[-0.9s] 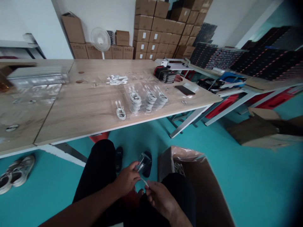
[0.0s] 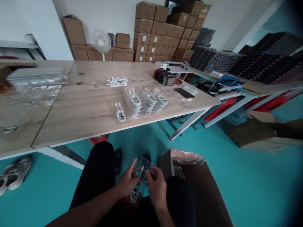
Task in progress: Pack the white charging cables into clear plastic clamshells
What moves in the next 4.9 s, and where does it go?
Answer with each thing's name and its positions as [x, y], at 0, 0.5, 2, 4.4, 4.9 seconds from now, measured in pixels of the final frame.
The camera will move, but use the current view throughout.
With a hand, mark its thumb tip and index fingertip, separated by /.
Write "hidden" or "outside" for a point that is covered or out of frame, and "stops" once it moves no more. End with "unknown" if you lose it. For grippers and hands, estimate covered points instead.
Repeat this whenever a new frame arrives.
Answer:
white charging cable: [136, 190] [137, 190] [133, 182] [122, 112] [122, 112]
clear plastic clamshell: [140, 181] [137, 180] [135, 174] [121, 110] [121, 110]
white charging cable: hidden hidden hidden [116, 80] [98, 86]
left hand: [142, 179]/[140, 161] [141, 181]/[142, 166] [134, 174]/[136, 157] [114, 85]/[118, 85] [96, 86]/[98, 86]
right hand: [147, 170]/[149, 167] [143, 168]/[142, 166] [142, 172]/[144, 161] unknown

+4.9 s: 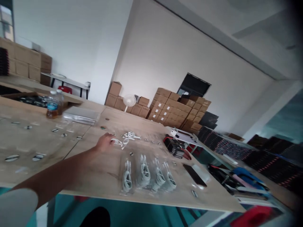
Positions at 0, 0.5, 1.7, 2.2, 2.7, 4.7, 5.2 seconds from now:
white charging cable: [116, 141] outside outside outside outside hidden hidden
clear plastic clamshell: hidden hidden hidden hidden hidden [112, 138] [111, 144]
left hand: [115, 141]/[116, 141] outside outside outside outside [115, 139]/[116, 135] [112, 149]/[112, 150]

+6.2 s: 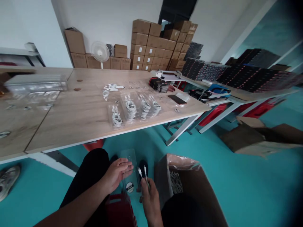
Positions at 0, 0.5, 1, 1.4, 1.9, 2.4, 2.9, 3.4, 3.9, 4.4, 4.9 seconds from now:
white charging cable: [144, 183] [132, 181] [127, 180] [124, 181] [124, 184] [123, 183] [122, 183] [120, 182] [119, 182] [118, 193] [120, 183]
clear plastic clamshell: [129, 172] [127, 181] [124, 178] [122, 177] [123, 176] [123, 177] [123, 180] [118, 178] [117, 177] [119, 190] [118, 178]
left hand: [129, 163]/[127, 160] [129, 175]/[128, 173] [126, 168]/[123, 173] [124, 168]/[121, 171] [124, 167]/[124, 166] [126, 169]/[126, 167] [128, 171]/[126, 174] [119, 162]/[118, 166] [118, 161]/[117, 164] [123, 170]/[122, 174] [119, 163]/[117, 164]
right hand: [144, 178]/[142, 180] [131, 178]/[128, 183] [126, 179]/[126, 180] [124, 179]/[123, 180] [129, 176]/[126, 177] [132, 180]/[128, 183] [130, 182]/[127, 184] [123, 185]/[125, 179] [124, 185]/[126, 177] [122, 182]/[120, 182] [121, 185]/[125, 176]

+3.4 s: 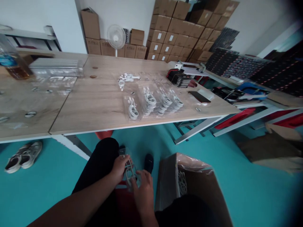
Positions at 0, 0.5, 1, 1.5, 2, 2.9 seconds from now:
white charging cable: [131, 174] [130, 173] [128, 183] [130, 174] [134, 176] [134, 175]
clear plastic clamshell: [129, 170] [128, 168] [129, 181] [129, 170] [134, 172] [134, 168]
left hand: [130, 154]/[129, 158] [130, 154]/[128, 156] [134, 163]/[132, 167] [130, 155]/[128, 156] [136, 164]/[134, 162] [136, 161]/[136, 153]
right hand: [134, 178]/[136, 172] [134, 177]/[135, 170] [132, 174]/[130, 174] [131, 177]/[135, 168] [132, 173]/[135, 167] [141, 171]/[137, 166]

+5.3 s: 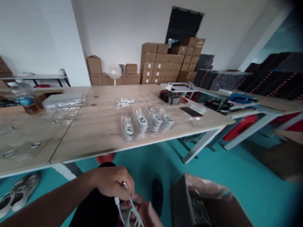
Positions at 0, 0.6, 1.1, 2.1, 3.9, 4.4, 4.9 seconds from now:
white charging cable: [130, 213] [146, 203] [148, 208] [138, 197] hidden hidden [159, 206]
clear plastic clamshell: hidden hidden hidden hidden [120, 114] [100, 120] [146, 198]
left hand: [130, 192]/[131, 203] [145, 209]/[144, 211] [141, 204]/[142, 221] [133, 192]/[130, 206] [117, 116]/[119, 115] [96, 124]/[99, 122] [131, 205]/[140, 202]

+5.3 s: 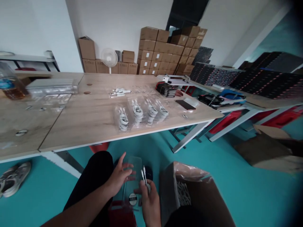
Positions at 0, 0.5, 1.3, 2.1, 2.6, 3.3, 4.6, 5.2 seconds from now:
white charging cable: [146, 184] [136, 189] [131, 198] [125, 191] [128, 193] [127, 194] [122, 192] [122, 199]
clear plastic clamshell: [133, 183] [131, 190] [130, 188] [123, 184] [126, 186] [125, 187] [120, 183] [122, 190]
left hand: [132, 168]/[125, 153] [134, 177]/[133, 180] [129, 181]/[129, 178] [127, 173]/[124, 176] [128, 173]/[127, 170] [131, 176]/[129, 177] [121, 166]/[120, 168] [127, 173]/[125, 176]
right hand: [143, 180]/[143, 182] [136, 183]/[134, 190] [129, 186]/[130, 195] [127, 189]/[124, 190] [132, 182]/[130, 183] [129, 184]/[129, 190] [126, 188]/[131, 184] [125, 186]/[128, 183]

